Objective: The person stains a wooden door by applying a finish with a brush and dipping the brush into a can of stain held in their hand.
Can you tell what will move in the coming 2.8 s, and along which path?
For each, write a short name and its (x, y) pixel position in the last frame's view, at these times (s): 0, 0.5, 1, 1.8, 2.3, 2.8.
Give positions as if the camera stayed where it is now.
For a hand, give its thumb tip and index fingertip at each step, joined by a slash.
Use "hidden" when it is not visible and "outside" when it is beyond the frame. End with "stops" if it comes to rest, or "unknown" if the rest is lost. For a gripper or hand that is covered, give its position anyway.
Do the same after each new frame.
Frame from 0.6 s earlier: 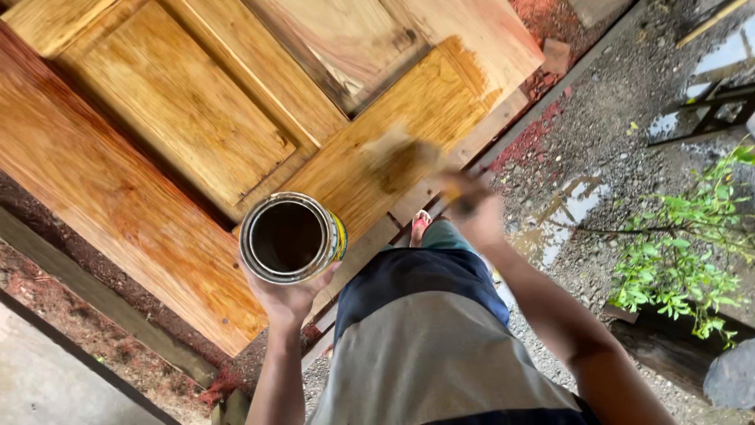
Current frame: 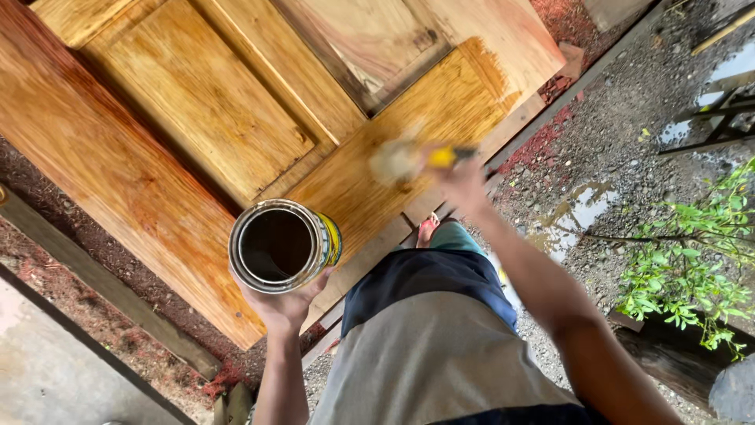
open can of wood stain: (283, 246) (257, 260) (313, 226) (698, 65) outside outside
paintbrush with yellow and black handle: (427, 158) (457, 120) (529, 85) outside outside outside
left hand: (333, 274)/(246, 245) (291, 285)/(233, 246) (357, 253)/(276, 216) (730, 96)/(669, 34) outside outside
right hand: (428, 165)/(424, 153) (437, 127)/(437, 119) (525, 88)/(508, 86) outside outside outside

